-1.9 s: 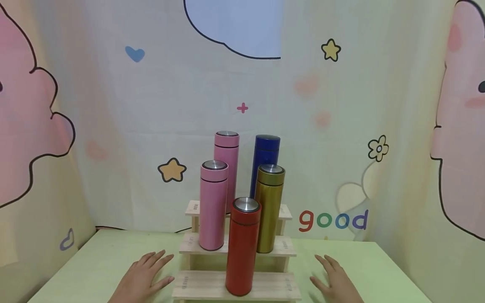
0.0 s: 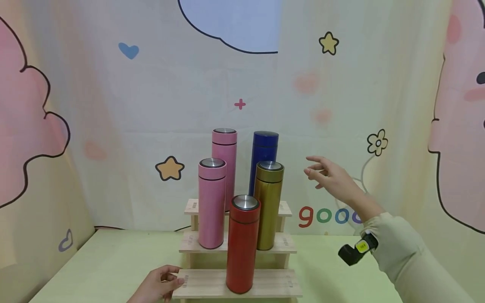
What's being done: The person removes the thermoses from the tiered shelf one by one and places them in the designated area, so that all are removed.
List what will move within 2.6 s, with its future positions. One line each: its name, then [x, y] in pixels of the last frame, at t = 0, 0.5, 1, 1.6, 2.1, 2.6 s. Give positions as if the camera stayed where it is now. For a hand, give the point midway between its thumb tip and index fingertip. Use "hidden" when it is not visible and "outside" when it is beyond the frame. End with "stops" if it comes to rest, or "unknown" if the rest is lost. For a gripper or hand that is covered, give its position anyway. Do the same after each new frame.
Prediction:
blue thermos: [261, 160] [261, 160] [261, 160] [263, 160] [267, 160] [279, 158]
right hand: [304, 163] [288, 138] [275, 137] [267, 143] [271, 144] [283, 135]

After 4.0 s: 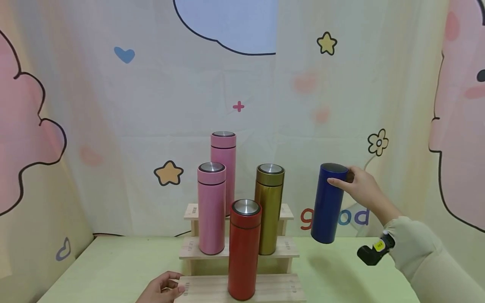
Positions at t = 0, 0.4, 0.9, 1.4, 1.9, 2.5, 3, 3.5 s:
blue thermos: [328, 204] [331, 221] [332, 233] [338, 235] stops
right hand: [330, 175] [332, 192] [335, 202] [340, 206] [342, 207] [347, 187] [345, 155] [317, 130]

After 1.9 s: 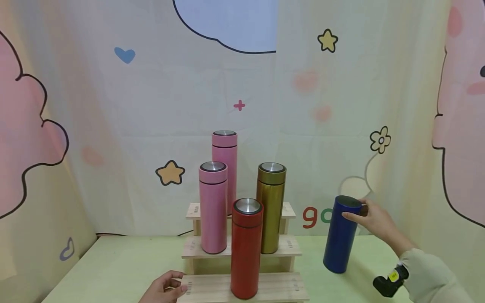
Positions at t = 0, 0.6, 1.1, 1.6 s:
right hand: [345, 205] [349, 185] [347, 154] [319, 128]

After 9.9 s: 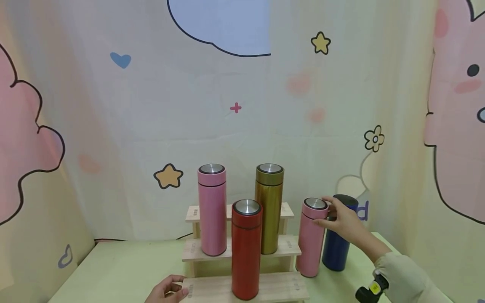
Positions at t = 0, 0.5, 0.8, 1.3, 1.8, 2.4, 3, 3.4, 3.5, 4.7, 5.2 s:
gold thermos: [270, 210] [270, 210] [270, 210] [270, 210] [270, 210] [270, 207] [270, 208] [271, 207] [273, 206] [303, 205] [321, 213]
right hand: [314, 206] [317, 191] [314, 179] [301, 171] [283, 170] [272, 175] [272, 175] [274, 175] [275, 174] [304, 170] [323, 176]

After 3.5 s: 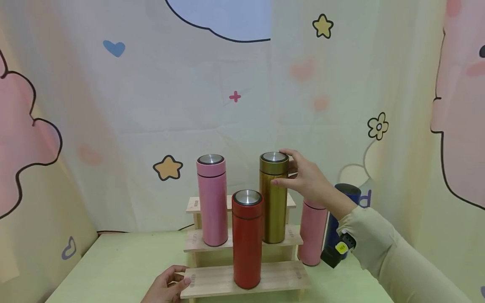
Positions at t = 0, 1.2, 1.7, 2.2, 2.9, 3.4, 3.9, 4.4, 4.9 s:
gold thermos: [274, 198] [304, 196] [321, 204] [334, 216] [348, 234] [353, 242] [356, 244] stops
right hand: [276, 165] [305, 160] [325, 166] [337, 181] [352, 199] [355, 208] [359, 210] [361, 210] [363, 208]

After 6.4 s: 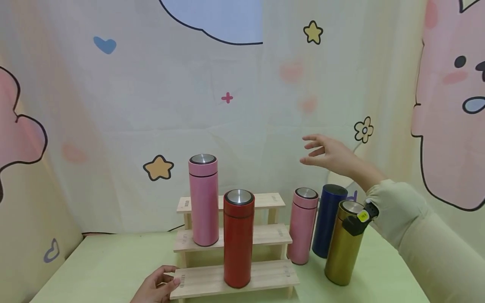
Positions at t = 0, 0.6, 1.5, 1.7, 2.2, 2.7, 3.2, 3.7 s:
pink thermos: [205, 200] [205, 200] [205, 200] [204, 201] [205, 200] [210, 198] [225, 185] [240, 178]
right hand: [299, 149] [263, 153] [219, 162] [213, 164] [211, 166] [215, 164] [230, 153] [245, 148]

